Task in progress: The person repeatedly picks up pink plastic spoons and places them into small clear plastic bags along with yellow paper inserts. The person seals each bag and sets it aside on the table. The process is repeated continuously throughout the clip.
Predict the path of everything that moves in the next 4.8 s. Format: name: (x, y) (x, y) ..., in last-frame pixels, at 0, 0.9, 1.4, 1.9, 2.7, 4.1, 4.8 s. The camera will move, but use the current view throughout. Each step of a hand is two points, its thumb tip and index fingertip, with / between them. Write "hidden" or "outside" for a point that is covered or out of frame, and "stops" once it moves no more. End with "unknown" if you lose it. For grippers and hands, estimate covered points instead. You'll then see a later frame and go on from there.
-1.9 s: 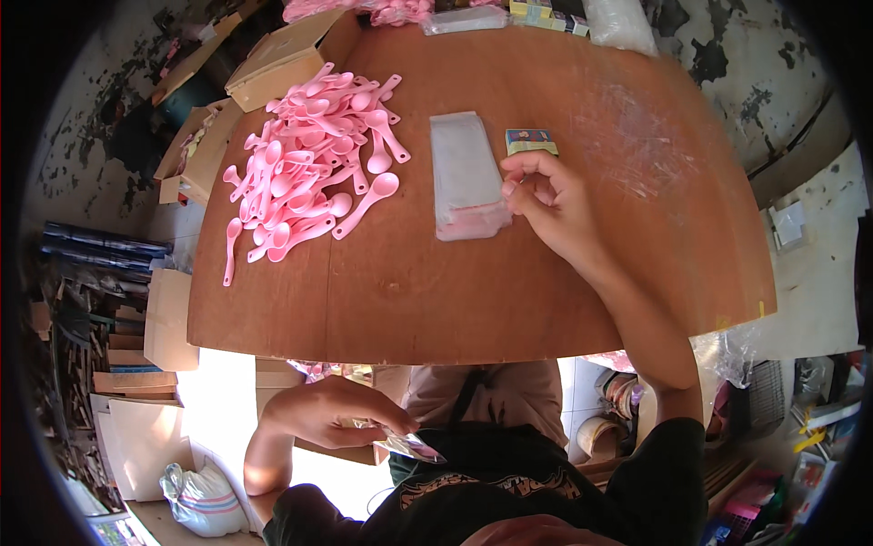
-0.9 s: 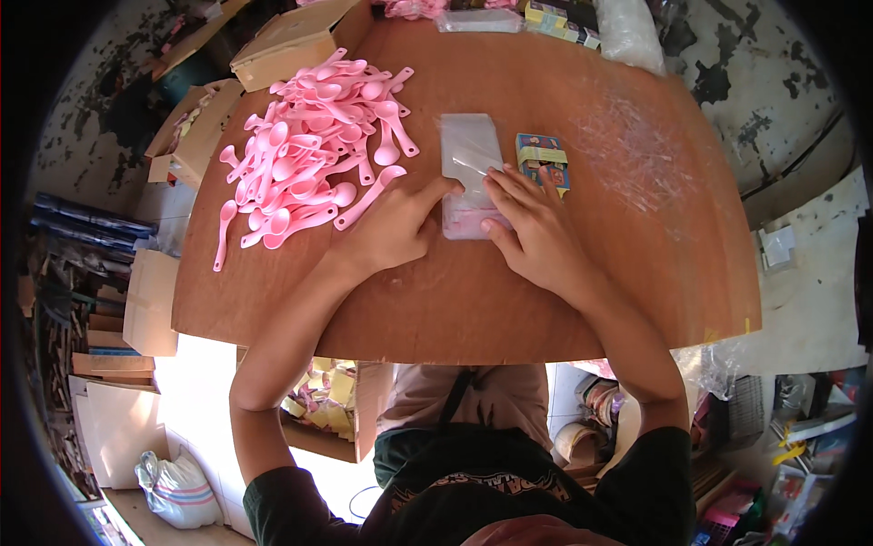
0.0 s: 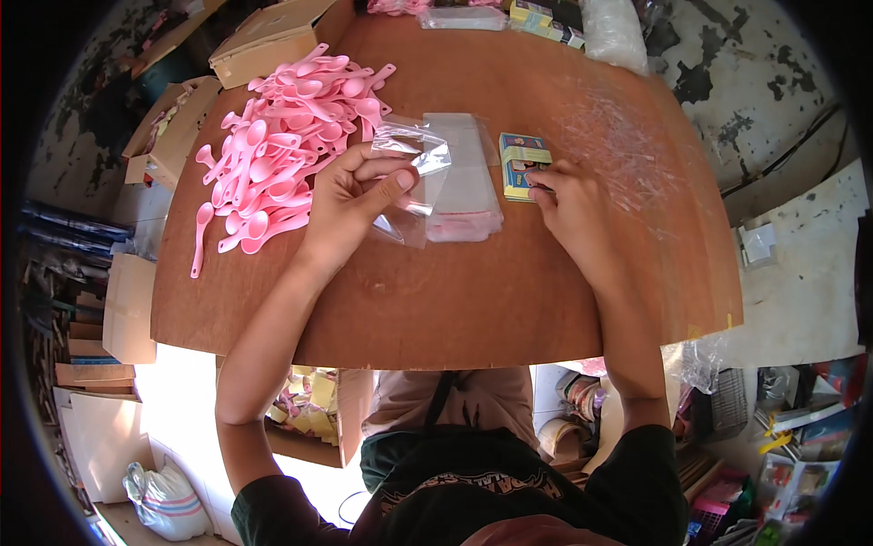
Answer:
clear plastic bag: (412, 180) (430, 235) (439, 249) (445, 231) (472, 225) (446, 274) (439, 265)
yellow-backed paper insert: (524, 167) (490, 179) (462, 221) (444, 232) (458, 237) (416, 306) (410, 300)
pink plastic spoon: (377, 120) (377, 120) (377, 120) (377, 120) (377, 120) (377, 120) (398, 120)
left hand: (408, 177)/(407, 156) (439, 225)/(446, 199) (456, 236)/(460, 215) (476, 209)/(479, 190) (509, 196)/(508, 174) (464, 262)/(470, 231) (463, 264)/(476, 228)
right hand: (539, 189)/(534, 176) (539, 169)/(534, 158) (494, 201)/(491, 192) (492, 211)/(477, 199) (499, 218)/(487, 200) (506, 180)/(497, 170) (412, 128)/(391, 118)

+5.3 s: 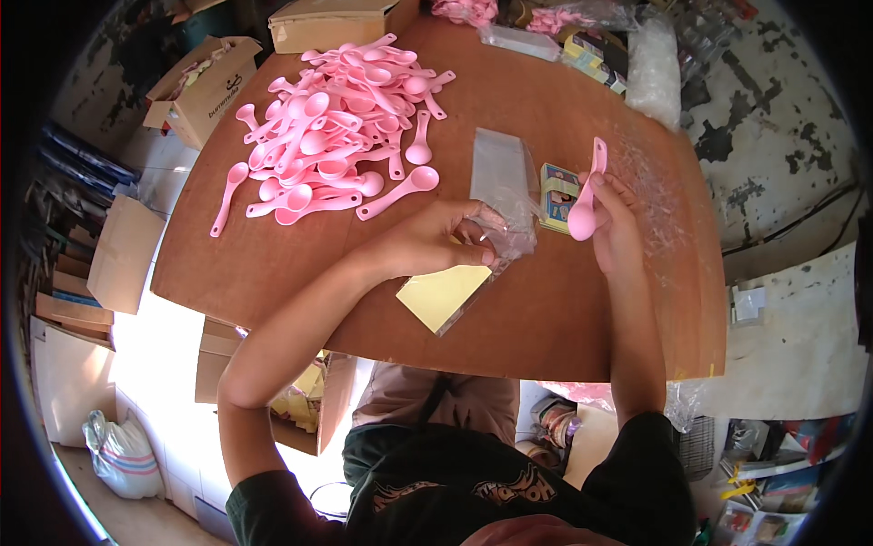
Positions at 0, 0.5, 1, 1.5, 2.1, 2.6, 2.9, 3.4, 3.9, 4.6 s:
clear plastic bag: (472, 268) (476, 268) (480, 269) (480, 273) (484, 281) (485, 276) (507, 246) (525, 176) (484, 286) (478, 296)
yellow-backed paper insert: (442, 293) (453, 287) (453, 287) (456, 291) (463, 297) (461, 296) (482, 275) (511, 208) (459, 312) (451, 323)
pink plastic spoon: (591, 190) (557, 215) (568, 198) (539, 220) (532, 231) (513, 246) (517, 232) (517, 188) (480, 274) (484, 283)
left hand: (493, 263)/(502, 234) (499, 246)/(498, 246) (501, 249)/(497, 253) (506, 251)/(508, 245) (509, 238)/(513, 251) (507, 229)/(516, 229) (503, 227)/(512, 213) (484, 203)/(482, 162) (500, 229)/(512, 215) (496, 249)/(515, 231)
right hand: (588, 180)/(578, 173) (557, 209)/(543, 206) (573, 196)/(568, 192) (541, 215)/(540, 211) (558, 203)/(559, 191) (542, 215)/(554, 195) (545, 184)/(552, 158) (556, 155)/(554, 114) (527, 218)/(529, 206) (529, 231)/(532, 229)

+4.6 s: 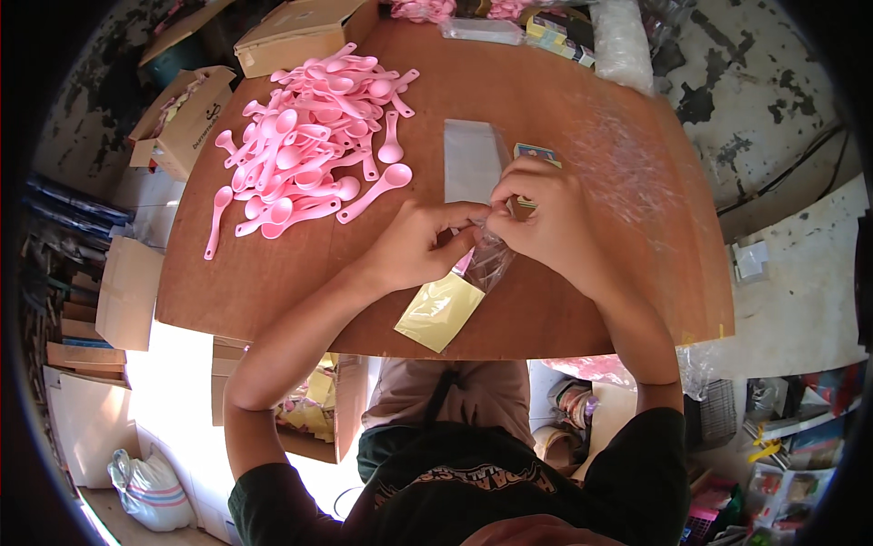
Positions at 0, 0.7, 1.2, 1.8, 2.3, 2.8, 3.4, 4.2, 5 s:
clear plastic bag: (462, 281) (461, 260) (458, 279) (472, 215) (489, 172) (478, 211) (469, 212) (469, 240) hidden
yellow-backed paper insert: (439, 311) (438, 298) (437, 311) (459, 265) (479, 202) (475, 242) (464, 252) (468, 256) hidden
pink plastic spoon: (461, 266) (453, 253) (460, 266) (468, 217) (477, 166) (456, 206) (456, 211) (457, 208) hidden
left hand: (475, 233)/(491, 213) (459, 218)/(471, 192) (470, 235)/(483, 210) (451, 186)/(457, 174) (436, 181)/(430, 138) (473, 224)/(479, 183) (449, 185)/(460, 182) (433, 188)/(452, 188) (324, 402)/(326, 377)
right hand: (504, 211)/(506, 208) (548, 184)/(547, 174) (495, 205)/(495, 200) (638, 147)/(639, 142) (501, 156)/(494, 150) (494, 163)/(486, 172) (497, 196)/(490, 185) (512, 206)/(497, 200) (501, 214)/(501, 204)

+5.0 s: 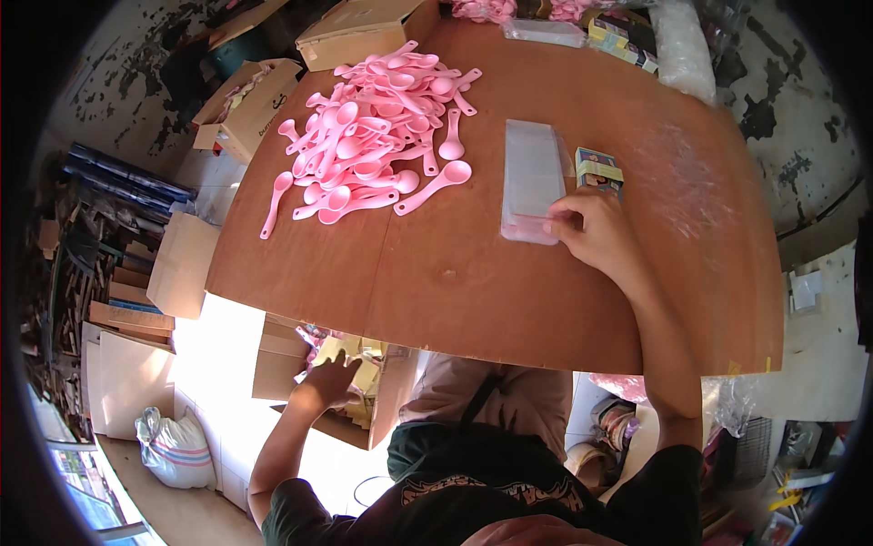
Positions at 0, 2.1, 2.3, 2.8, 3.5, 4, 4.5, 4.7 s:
clear plastic bag: (533, 183) (541, 208) (552, 163) (541, 191) (487, 157) (525, 209) (517, 218) (518, 222)
yellow-backed paper insert: (599, 175) (599, 175) (599, 175) (599, 175) (610, 174) (562, 155) (554, 187) (550, 201)
left hand: (362, 389)/(369, 364) (528, 217)/(535, 196) (524, 214)/(538, 187) (508, 193)/(515, 187) (481, 151)/(467, 115) (519, 206)/(505, 128) (518, 210)/(511, 127) (526, 213)/(519, 123)
right hand: (556, 219)/(557, 208) (551, 176)/(559, 164) (593, 138)/(599, 136) (591, 191)/(597, 165) (631, 179)/(632, 170) (605, 143)/(601, 134) (583, 162)/(579, 160) (570, 172)/(564, 172)

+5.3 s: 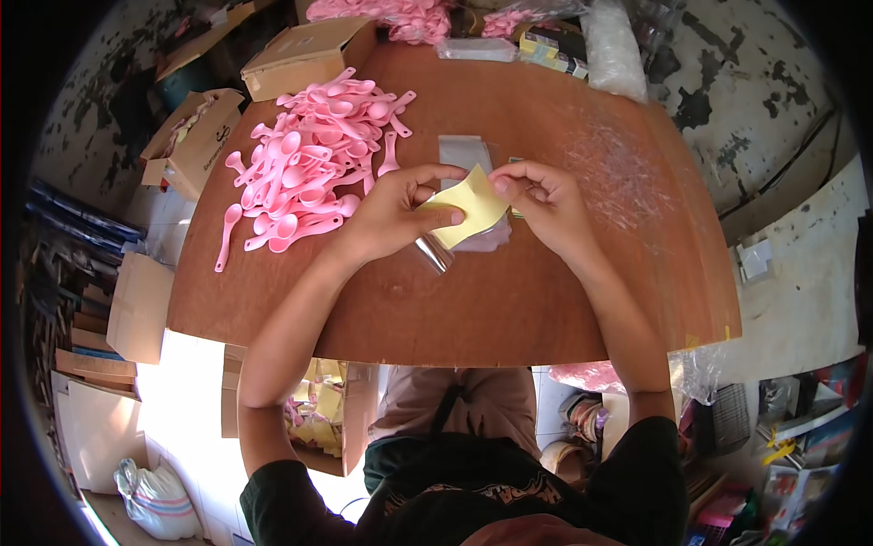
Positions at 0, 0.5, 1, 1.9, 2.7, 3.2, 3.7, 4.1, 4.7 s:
clear plastic bag: (447, 235) (446, 250) (474, 236) (478, 235) (475, 231) (464, 227) (459, 244) (482, 207) (474, 240)
yellow-backed paper insert: (467, 207) (476, 207) (492, 201) (498, 196) (498, 195) (496, 203) (494, 204) (500, 166) (504, 209)
left hand: (463, 216)/(465, 181) (475, 221)/(475, 208) (488, 228)/(491, 197) (478, 238)/(487, 192) (475, 234)/(483, 188) (472, 236)/(479, 184) (468, 243)/(476, 191) (495, 221)/(487, 172) (491, 243)/(492, 216)
right hand: (496, 185)/(495, 178) (506, 190)/(505, 183) (526, 181)/(523, 175) (535, 177)/(531, 171) (536, 178)/(531, 174) (534, 183)/(531, 178) (532, 186)/(528, 179) (500, 205)/(494, 210) (534, 183)/(529, 170)

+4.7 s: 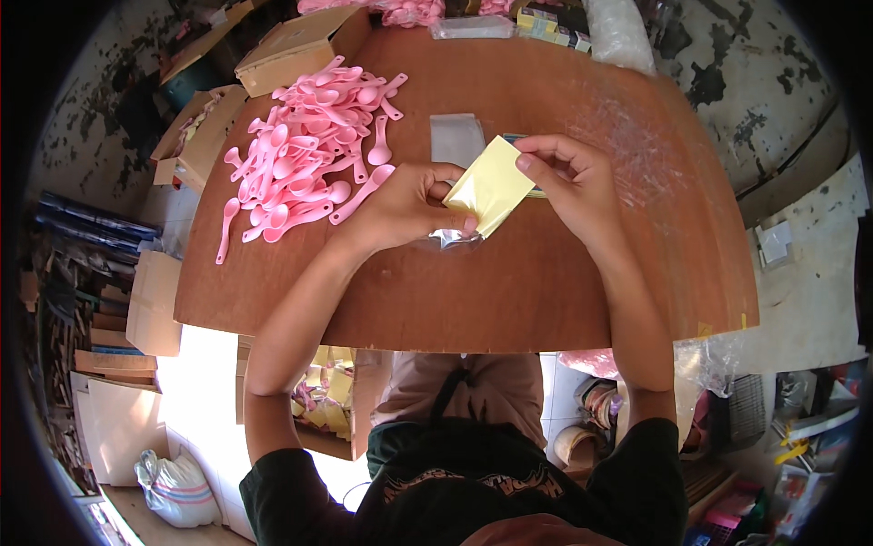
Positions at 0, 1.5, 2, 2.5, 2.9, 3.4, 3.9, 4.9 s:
clear plastic bag: (461, 221) (451, 236) (447, 242) (441, 236) (441, 233) (446, 242) (449, 252) (455, 235)
yellow-backed paper insert: (490, 187) (476, 201) (465, 218) (459, 214) (443, 228) (427, 265) (419, 277) (435, 258)
pink plastic spoon: (362, 194) (362, 194) (362, 194) (362, 194) (362, 194) (362, 194) (362, 194) (514, 133)
left hand: (478, 224)/(481, 196) (461, 212)/(474, 179) (462, 220)/(478, 187) (463, 206)/(473, 172) (465, 203)/(473, 167) (479, 226)/(490, 185) (451, 275)/(474, 247) (459, 244)/(468, 207)
right hand: (520, 158)/(516, 145) (504, 174)/(505, 172) (492, 187)/(490, 187) (490, 186)/(489, 180) (481, 203)/(479, 193) (474, 249)/(464, 234) (434, 154)/(428, 145) (523, 133)/(553, 88)

